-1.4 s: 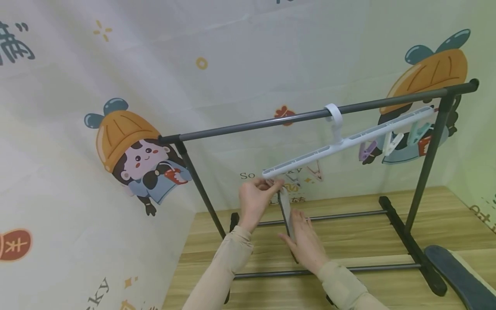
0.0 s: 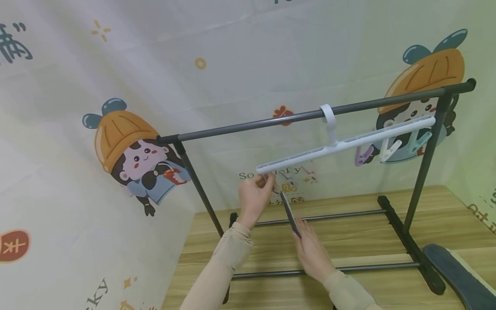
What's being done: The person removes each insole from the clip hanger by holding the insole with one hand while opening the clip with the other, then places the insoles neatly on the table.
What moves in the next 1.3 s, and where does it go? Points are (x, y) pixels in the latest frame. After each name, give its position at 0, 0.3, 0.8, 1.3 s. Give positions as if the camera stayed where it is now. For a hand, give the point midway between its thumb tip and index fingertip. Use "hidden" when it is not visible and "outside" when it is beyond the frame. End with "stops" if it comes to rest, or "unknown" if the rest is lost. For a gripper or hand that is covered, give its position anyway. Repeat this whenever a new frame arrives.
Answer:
grey and navy insole: (291, 216) (300, 222) (313, 230) hidden
right hand: (286, 221) (291, 222) (301, 225) unknown

